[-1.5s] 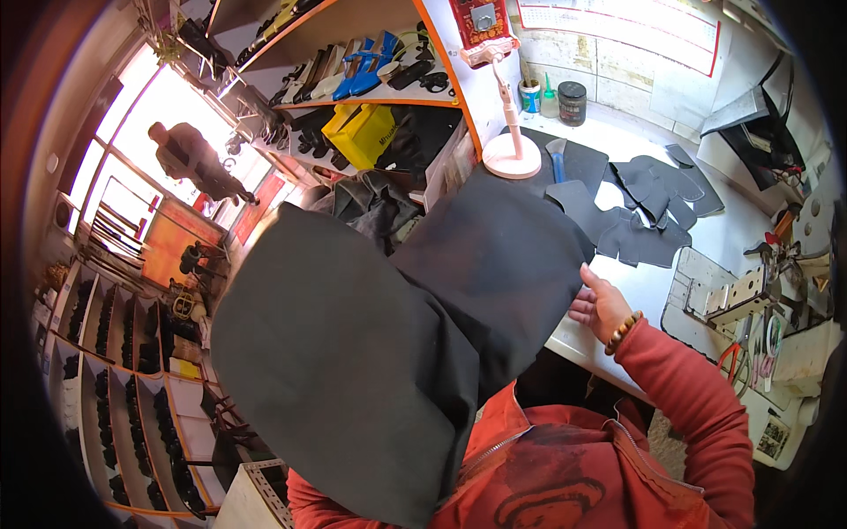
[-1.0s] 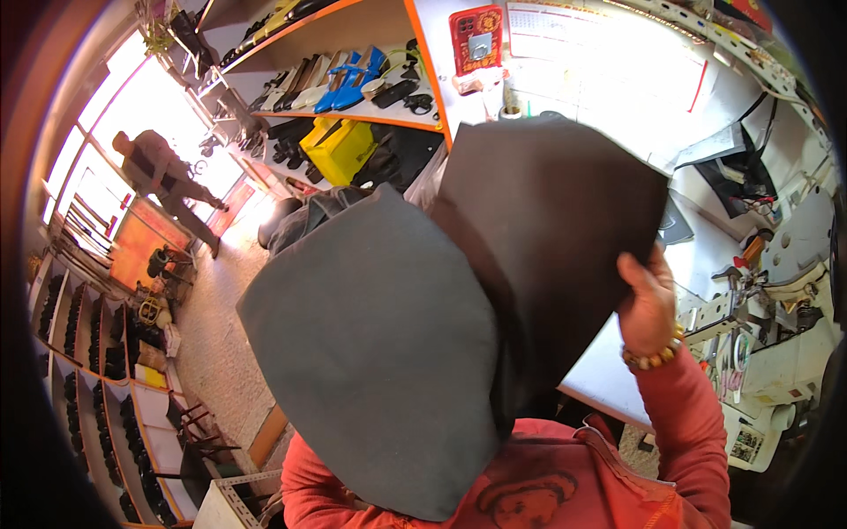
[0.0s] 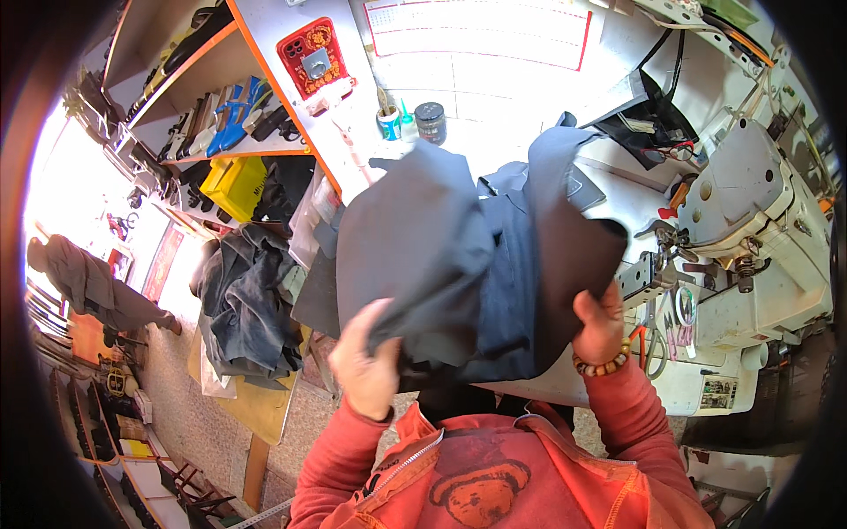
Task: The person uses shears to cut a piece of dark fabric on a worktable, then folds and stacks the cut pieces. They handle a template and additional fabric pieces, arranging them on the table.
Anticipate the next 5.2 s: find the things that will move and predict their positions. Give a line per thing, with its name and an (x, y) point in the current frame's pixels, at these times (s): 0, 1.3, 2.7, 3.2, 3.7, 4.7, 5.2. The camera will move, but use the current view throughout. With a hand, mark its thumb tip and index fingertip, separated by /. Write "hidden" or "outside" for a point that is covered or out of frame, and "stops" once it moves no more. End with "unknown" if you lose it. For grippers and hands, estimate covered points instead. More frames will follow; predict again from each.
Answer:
smooth black leather sheet: (476, 271) (444, 275) (204, 324) (246, 294) (252, 275) stops
bunch of small cut leather pieces: hidden hidden (350, 237) (350, 237) (357, 237) (426, 263) (427, 262)
left hand: (385, 339)/(371, 304) (409, 324)/(377, 282) (184, 378)/(196, 355) (254, 306)/(235, 304) (332, 250)/(318, 225) (398, 256)/(396, 237) (403, 254)/(399, 236)
right hand: (575, 305)/(576, 262) (537, 280)/(541, 271) (263, 366)/(244, 301) (547, 353)/(544, 344) (533, 361)/(527, 355) (570, 202)/(582, 200) (577, 216)/(582, 210)

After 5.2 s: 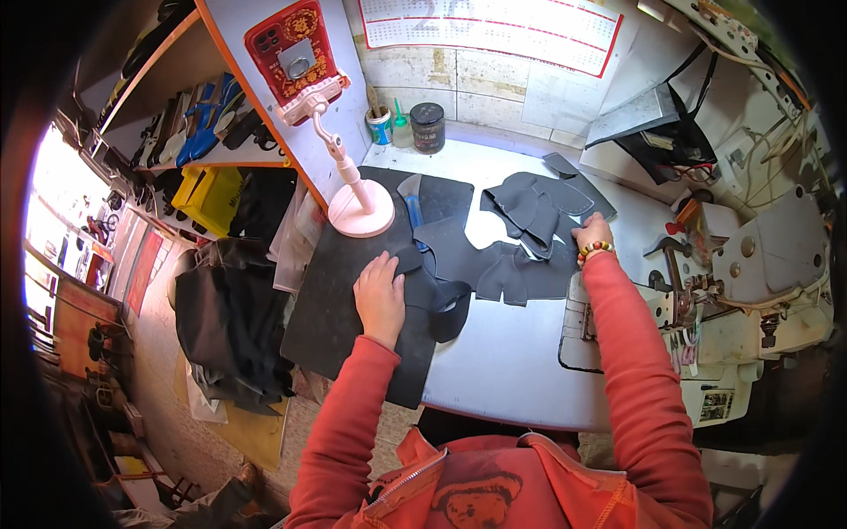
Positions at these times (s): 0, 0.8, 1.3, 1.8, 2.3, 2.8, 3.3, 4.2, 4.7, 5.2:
smooth black leather sheet: (232, 311) (213, 329) (220, 320) (217, 319) (173, 315) (225, 375) (418, 342) (397, 387) (330, 520) (321, 506)
left hand: (401, 279)/(395, 260) (239, 372)/(232, 377) (214, 356)/(229, 357) (227, 342)/(229, 341) (169, 353)/(171, 342) (202, 494)/(193, 451) (428, 436)/(408, 378) (475, 473)/(400, 424) outside (325, 526)/(329, 526)
right hand: (583, 230)/(587, 223) (405, 367)/(390, 339) unknown

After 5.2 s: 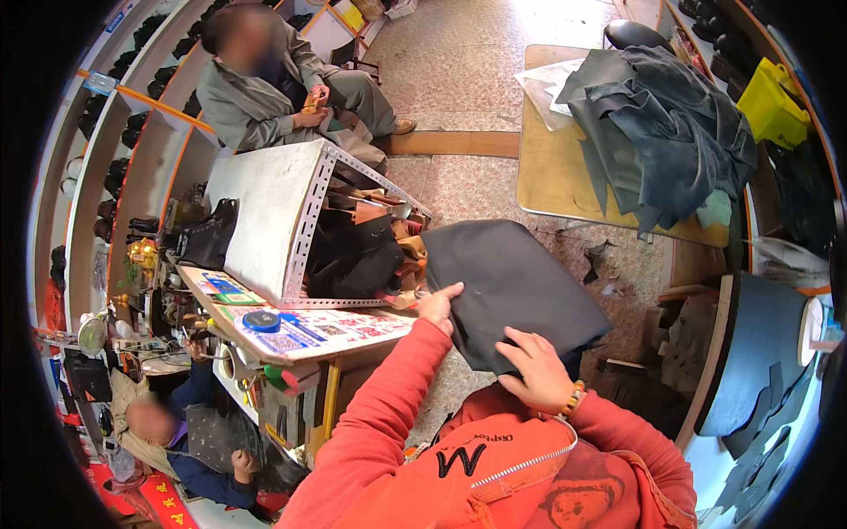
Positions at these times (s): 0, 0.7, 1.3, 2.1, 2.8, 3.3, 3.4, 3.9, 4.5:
smooth black leather sheet: (510, 291) (372, 235) (381, 219) (388, 208) (388, 208) (388, 208) (388, 208) hidden hidden
large blue-gray suede hide: (668, 132) (668, 132) (668, 132) (668, 132) (668, 132) (668, 132) (679, 121) (721, 89) hidden
left hand: (462, 285)/(456, 283) (338, 233)/(330, 243) (359, 211)/(349, 213) (471, 194)/(446, 179) (686, 166)/(672, 121) (747, 174)/(745, 130) (739, 162)/(741, 142) unknown
right hand: (505, 379)/(502, 347) (538, 326)/(541, 313) (547, 309)/(551, 301) (557, 326)/(562, 319) (643, 373)/(658, 356) (707, 365)/(720, 337) (707, 368)/(716, 336) (696, 367)/(723, 329) (706, 477)/(752, 396)

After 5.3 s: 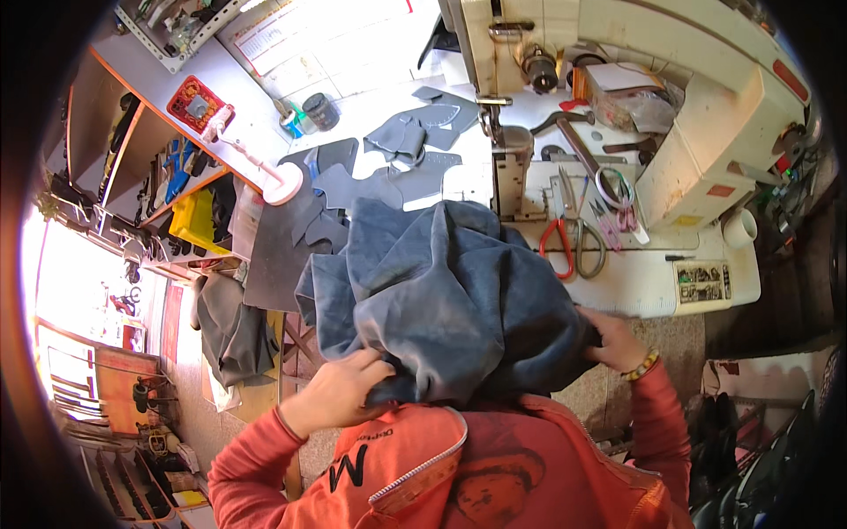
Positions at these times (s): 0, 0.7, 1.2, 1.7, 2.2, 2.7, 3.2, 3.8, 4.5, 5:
large blue-gray suede hide: (443, 304) (440, 317) (406, 309) (390, 294) (391, 283) stops
wide cut leather shoe piece: (384, 183) (384, 183) (384, 183) (384, 183) (386, 186) (396, 156) (417, 139) stops
bunch of small cut leather pieces: (322, 225) (322, 225) (322, 225) (322, 225) (354, 237) (349, 193) (379, 142) stops
blue-handled knife: (314, 165) (314, 165) (314, 165) (314, 165) (314, 165) (314, 165) (311, 164) (331, 135) (362, 122) (355, 127)
left hand: (381, 411)/(384, 376) outside/(484, 514) (342, 288)/(332, 258) (323, 253)/(319, 225) (339, 244)/(336, 210) (331, 188)/(338, 172) (336, 190)/(330, 174) (332, 155)/(325, 146) (359, 135)/(360, 125) (307, 208)/(305, 192)
right hand: (584, 351)/(575, 309) (562, 334)/(567, 293) (516, 285)/(511, 254) (380, 258)/(377, 227) (387, 206)/(380, 180) (410, 144)/(403, 133) (418, 239)/(421, 220) (411, 239)/(414, 227) (414, 243)/(415, 231) (292, 307)/(299, 296)

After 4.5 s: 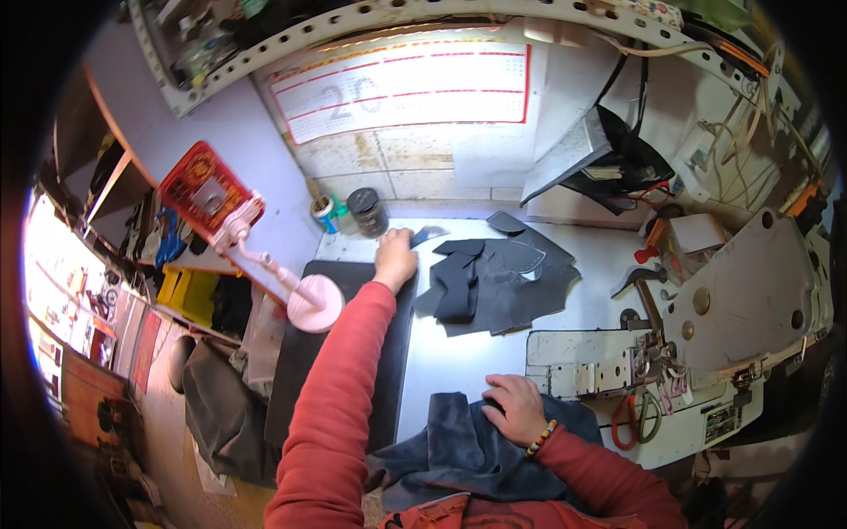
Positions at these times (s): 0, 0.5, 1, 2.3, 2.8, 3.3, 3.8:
large blue-gray suede hide: (470, 452) (470, 452) (501, 476) (468, 437) (447, 460) (462, 462) (432, 428)
left hand: (411, 252)/(412, 238) (368, 371)/(363, 347) (413, 455)/(411, 431) (431, 505)/(380, 475) (326, 457)/(319, 434) (260, 377)/(239, 353) (382, 491)/(376, 481)
right hand: (487, 410)/(489, 397) outside outside (534, 479)/(542, 459) (597, 419)/(584, 404) (675, 397)/(676, 378) (523, 514)/(503, 490)

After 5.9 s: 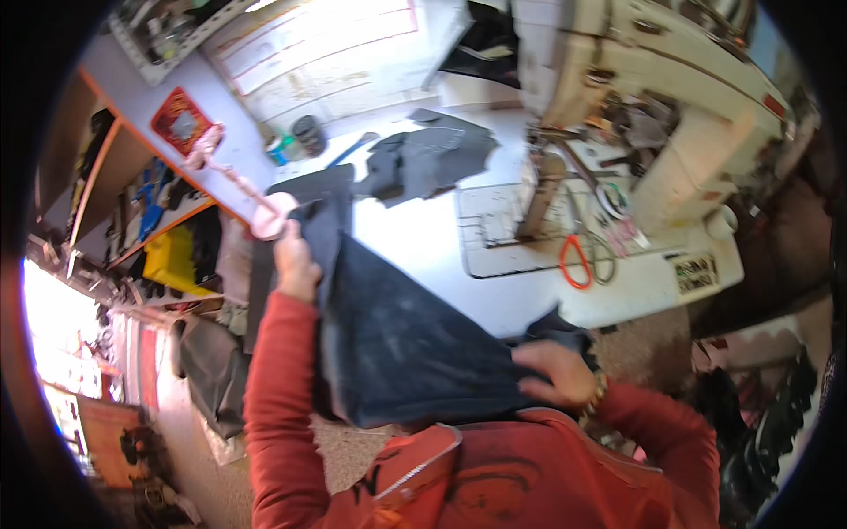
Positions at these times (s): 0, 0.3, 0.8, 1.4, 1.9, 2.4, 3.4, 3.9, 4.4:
large blue-gray suede hide: (404, 344) (396, 336) (386, 323) (404, 327) (392, 303) (394, 306) (402, 326) (339, 277) (337, 343)
left hand: (283, 213)/(299, 206) (291, 221)/(306, 217) (293, 252)/(291, 242) (305, 331)/(291, 318) (264, 305)/(262, 296) (194, 261)/(199, 253) (395, 256)/(390, 249) (69, 109)/(77, 110) unknown
right hand: (520, 386)/(510, 359) (511, 382)/(506, 371) (480, 380)/(457, 358) (503, 222)/(492, 224) (483, 370)/(478, 344) (612, 262)/(605, 252) (530, 381)/(565, 343) unknown

